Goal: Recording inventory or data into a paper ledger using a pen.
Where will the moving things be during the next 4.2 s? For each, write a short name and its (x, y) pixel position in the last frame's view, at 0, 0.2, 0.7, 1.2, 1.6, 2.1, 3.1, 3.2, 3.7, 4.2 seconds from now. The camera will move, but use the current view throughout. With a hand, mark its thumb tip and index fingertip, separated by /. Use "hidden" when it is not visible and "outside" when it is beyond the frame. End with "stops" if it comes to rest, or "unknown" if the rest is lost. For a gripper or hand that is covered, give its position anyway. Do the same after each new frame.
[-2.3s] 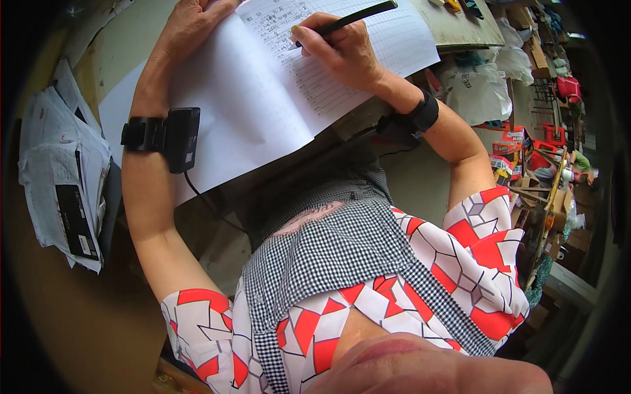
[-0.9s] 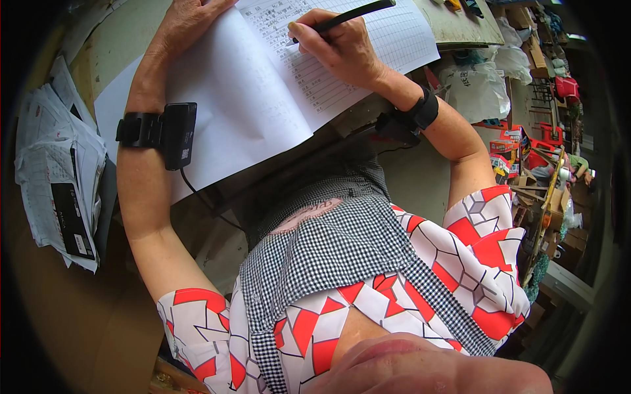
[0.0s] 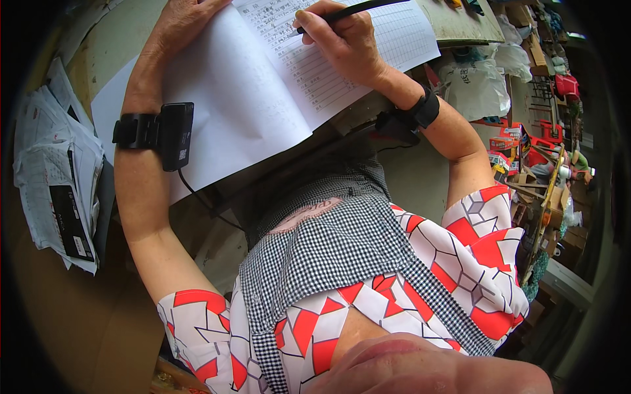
black pen: (348, 11) (349, 5) (333, 8) (328, 13) (320, 12) (332, 14) stops
right hand: (298, 17)/(295, 23) (312, 4)/(304, 15) (293, 19)/(291, 26) (285, 26)/(285, 29) (283, 27)/(284, 30) (290, 27)/(290, 30) (290, 27)/(291, 31) (292, 27)/(293, 30) (287, 27)/(289, 31) (290, 27)/(295, 31)

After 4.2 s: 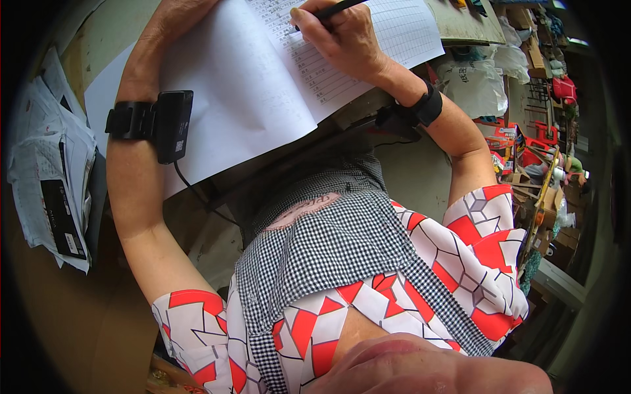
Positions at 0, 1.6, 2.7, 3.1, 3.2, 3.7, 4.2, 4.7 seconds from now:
black pen: (340, 6) (345, 8) (345, 8) (340, 7) (355, 7) (355, 10) (352, 9) (350, 9)
right hand: (301, 16)/(305, 22) (307, 15)/(311, 21) (310, 13)/(317, 21) (310, 11)/(316, 22) stops

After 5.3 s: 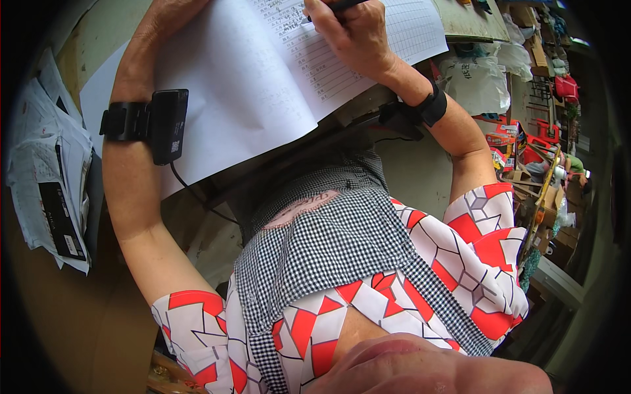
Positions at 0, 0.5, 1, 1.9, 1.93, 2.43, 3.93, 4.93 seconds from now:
black pen: (349, 3) outside (368, 8) outside outside outside (358, 1) (357, 1)
right hand: (311, 2)/(317, 14) outside outside/(329, 16) (286, 5)/(284, 7) (285, 5)/(284, 7) (289, 10)/(289, 11) (297, 12)/(298, 14) (294, 15)/(296, 18)

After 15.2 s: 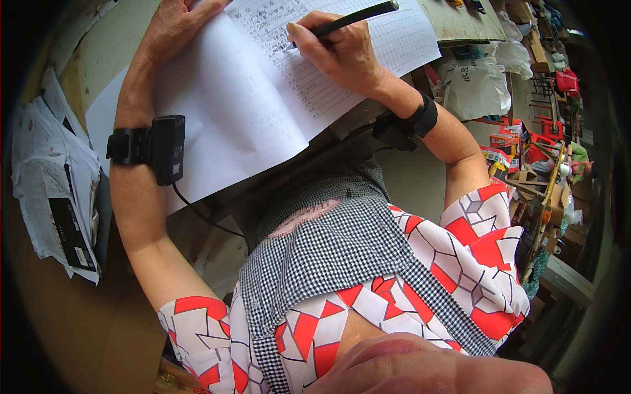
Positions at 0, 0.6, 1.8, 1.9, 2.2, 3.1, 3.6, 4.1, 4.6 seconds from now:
black pen: (344, 21) (326, 22) (325, 14) (326, 13) (328, 13) (334, 10) stops
left hand: (222, 1)/outside (209, 7)/(220, 1) (198, 7)/outside stops
right hand: (290, 33)/(294, 38) (278, 34)/(285, 42) (274, 27)/(279, 36) (274, 26)/(280, 36) (276, 24)/(283, 36) (278, 24)/(282, 28) stops

